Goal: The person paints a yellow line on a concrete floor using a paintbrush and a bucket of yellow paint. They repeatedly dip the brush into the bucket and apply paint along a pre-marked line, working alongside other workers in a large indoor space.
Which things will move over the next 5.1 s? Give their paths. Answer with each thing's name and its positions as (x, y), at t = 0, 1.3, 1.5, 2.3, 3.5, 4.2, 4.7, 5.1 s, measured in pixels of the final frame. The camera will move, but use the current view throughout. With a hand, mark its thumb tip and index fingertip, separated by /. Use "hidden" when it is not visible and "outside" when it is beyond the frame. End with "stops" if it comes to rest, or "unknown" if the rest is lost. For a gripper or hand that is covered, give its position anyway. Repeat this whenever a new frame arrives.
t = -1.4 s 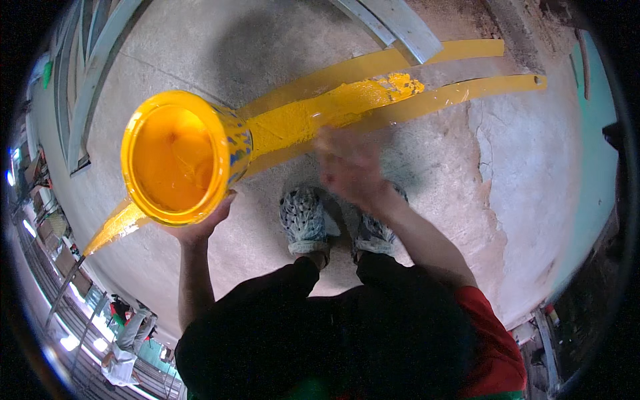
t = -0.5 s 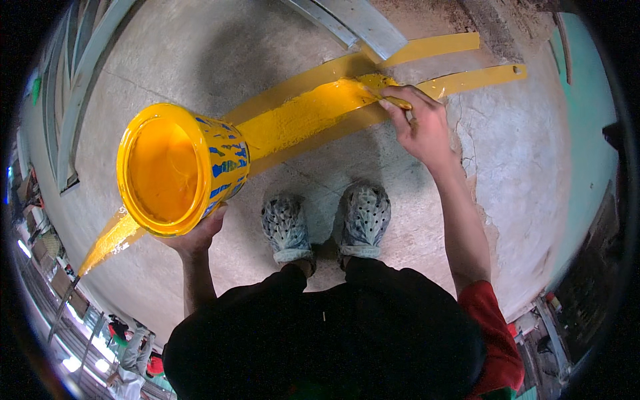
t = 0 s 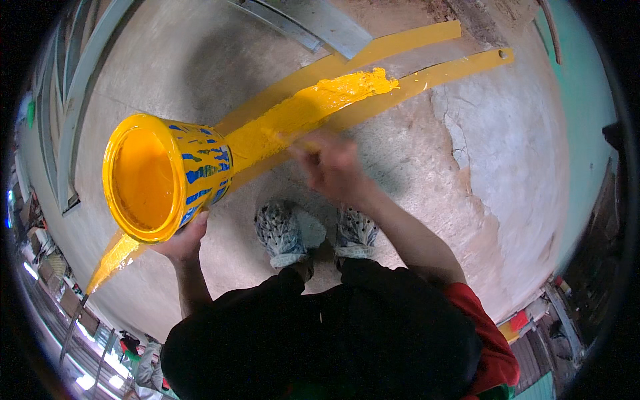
yellow paint bucket: (165, 177) (242, 175) (316, 177) (358, 140) (362, 151) (354, 152) (400, 146) (389, 138)
yellow paintbrush: (285, 139) (481, 96) (394, 234) (468, 88) (468, 54) (443, 60) (488, 126) (446, 120)
left hand: (195, 213)/(138, 193) (265, 215)/(188, 165) (313, 214)/(280, 140) (362, 181)/(326, 114) (383, 195)/(311, 133) (378, 198)/(296, 137) (401, 185)/(367, 121) (393, 175)/(357, 115)
right hand: (307, 151)/(306, 136) (525, 117)/(519, 108) (433, 261)/(436, 234) (500, 87)/(494, 81) (475, 56)/(476, 53) (454, 62)/(456, 57) (519, 140)/(517, 110) (467, 117)/(461, 102)

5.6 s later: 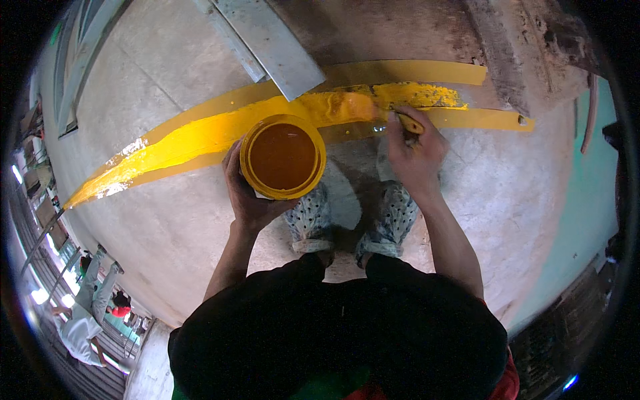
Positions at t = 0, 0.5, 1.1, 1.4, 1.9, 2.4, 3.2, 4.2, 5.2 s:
yellow paint bucket: (283, 157) (266, 155) (296, 174) stops
yellow paintbrush: (380, 114) (354, 117) (399, 103) (397, 97) (428, 115) (425, 117) (407, 109) (479, 113) (439, 106)
left hand: (301, 193)/(242, 146) (292, 188)/(225, 148) (314, 213)/(250, 159) (315, 212)/(247, 158) (315, 212)/(253, 157) unknown
right hand: (388, 117)/(396, 110) (374, 123)/(379, 112) (415, 101)/(418, 101) (410, 95)/(413, 92) (438, 125)/(442, 117) (439, 132)/(442, 122) (414, 119)/(418, 108) (481, 121)/(485, 115) (445, 115)/(450, 108)

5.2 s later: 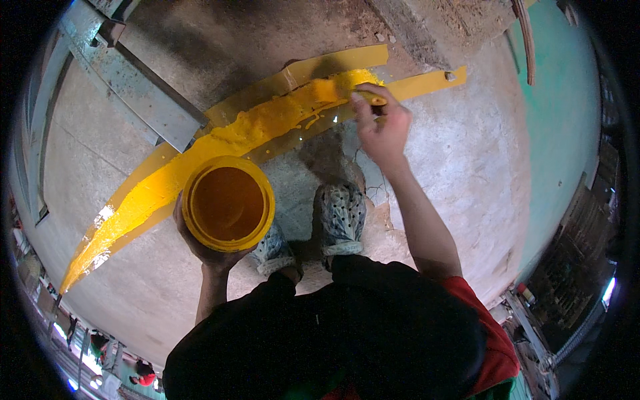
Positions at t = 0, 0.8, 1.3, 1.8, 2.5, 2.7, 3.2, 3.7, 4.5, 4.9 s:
yellow paint bucket: (228, 203) (231, 203) (232, 204) (280, 181) (302, 143) (292, 159) (275, 171) (274, 173) (259, 197) (242, 205)
yellow paintbrush: (348, 94) (410, 73) (424, 72) (325, 202) (411, 92) (412, 83) (378, 89) (369, 86) (321, 103) (358, 92)
left hand: (260, 236)/(185, 203) (262, 235)/(186, 202) (262, 235)/(186, 202) (290, 214)/(236, 164) (303, 178)/(271, 119) (295, 192)/(259, 134) (287, 207)/(235, 154) (288, 207)/(234, 155) (278, 231)/(217, 182) (267, 240)/(199, 199)
right hand: (357, 101)/(360, 92) (414, 79)/(420, 72) (432, 78)/(434, 71) (347, 225)/(345, 205) (437, 94)/(435, 89) (428, 83)/(430, 80) (385, 100)/(388, 91) (380, 108)/(376, 94) (336, 111)/(338, 98) (364, 104)/(363, 91)

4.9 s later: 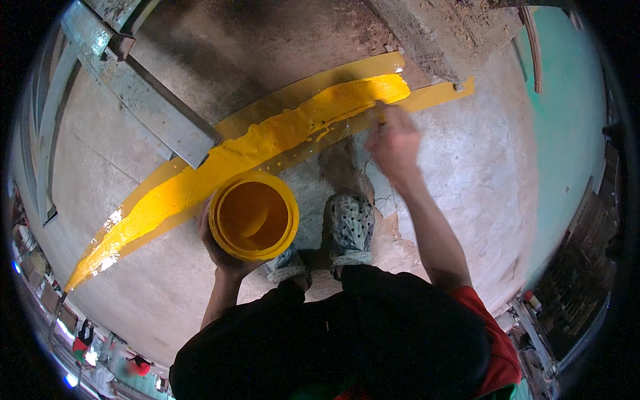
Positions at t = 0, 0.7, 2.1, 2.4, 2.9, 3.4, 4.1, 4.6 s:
yellow paint bucket: (254, 216) (232, 227) (167, 236) (169, 235) (169, 234) (156, 273) (127, 345) hidden
yellow paintbrush: (368, 106) (397, 100) (413, 99) (412, 101) (412, 96) (224, 197) (311, 175) hidden
left hand: (278, 249)/(212, 210) (259, 254)/(187, 229) (191, 249)/(145, 252) (192, 246)/(143, 250) (197, 245)/(144, 248) (179, 282)/(148, 289) (163, 384)/(130, 342) unknown
right hand: (373, 118)/(372, 105) (395, 113)/(395, 101) (414, 108)/(418, 100) (418, 102)/(421, 96) (421, 97)/(424, 91) (233, 207)/(225, 195) (485, 202)/(447, 151) unknown

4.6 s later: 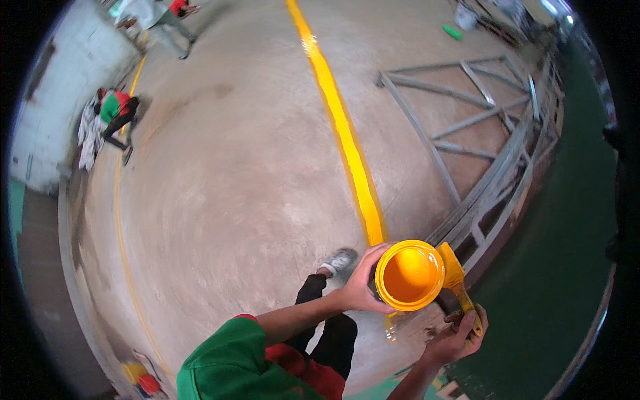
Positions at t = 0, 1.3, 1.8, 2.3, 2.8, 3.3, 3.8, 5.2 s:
yellow paint bucket: (407, 275) (97, 316) (78, 259) (85, 188) (122, 79) (162, 12) outside outside
yellow paintbrush: (460, 288) (66, 311) (49, 252) (60, 179) (105, 66) (154, 1) outside outside
left hand: (392, 311)/(384, 248) (107, 315)/(93, 321) (85, 268)/(73, 261) (88, 204)/(79, 186) (122, 92)/(117, 79) (161, 19)/(157, 12) outside outside
right hand: (474, 312)/(477, 305) (68, 310)/(64, 306) (51, 255)/(48, 250) (61, 182)/(59, 176) (105, 65)/(105, 60) outside outside outside

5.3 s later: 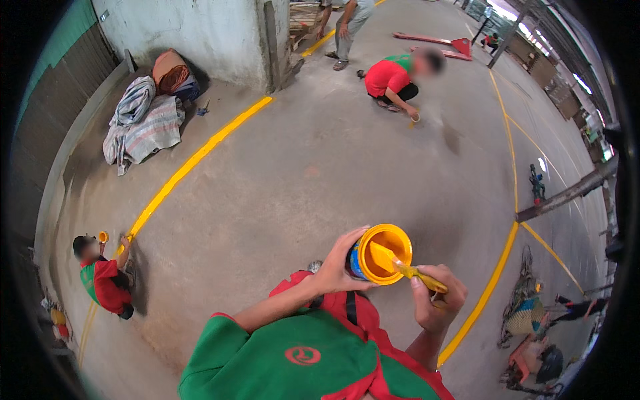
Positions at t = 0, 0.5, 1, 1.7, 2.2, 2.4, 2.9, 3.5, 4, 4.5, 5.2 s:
yellow paint bucket: (380, 254) (383, 106) (373, 50) (356, 21) (350, 17) (351, 15) (355, 15) (354, 21) (344, 14) (330, 10) (321, 11)
yellow paintbrush: (405, 268) (409, 86) (385, 34) (363, 7) (355, 2) (356, 2) (357, 3) (356, 8) (347, 1) outside outside
left hand: (373, 283)/(364, 232) (387, 129)/(368, 91) (377, 63)/(361, 41) (363, 29)/(346, 17) (359, 23)/(340, 13) (359, 22)/(341, 12) (364, 22)/(345, 13) (362, 29)/(344, 18) (352, 20)/(335, 12) (340, 14)/(323, 10) (331, 14)/(315, 10)
right hand: (416, 282)/(420, 272) (418, 92)/(418, 83) (391, 35)/(390, 31) (368, 7)/(365, 4) (359, 2)/outside (359, 2)/outside (361, 3)/(357, 1) (360, 8)/(357, 5) (350, 1)/outside outside outside

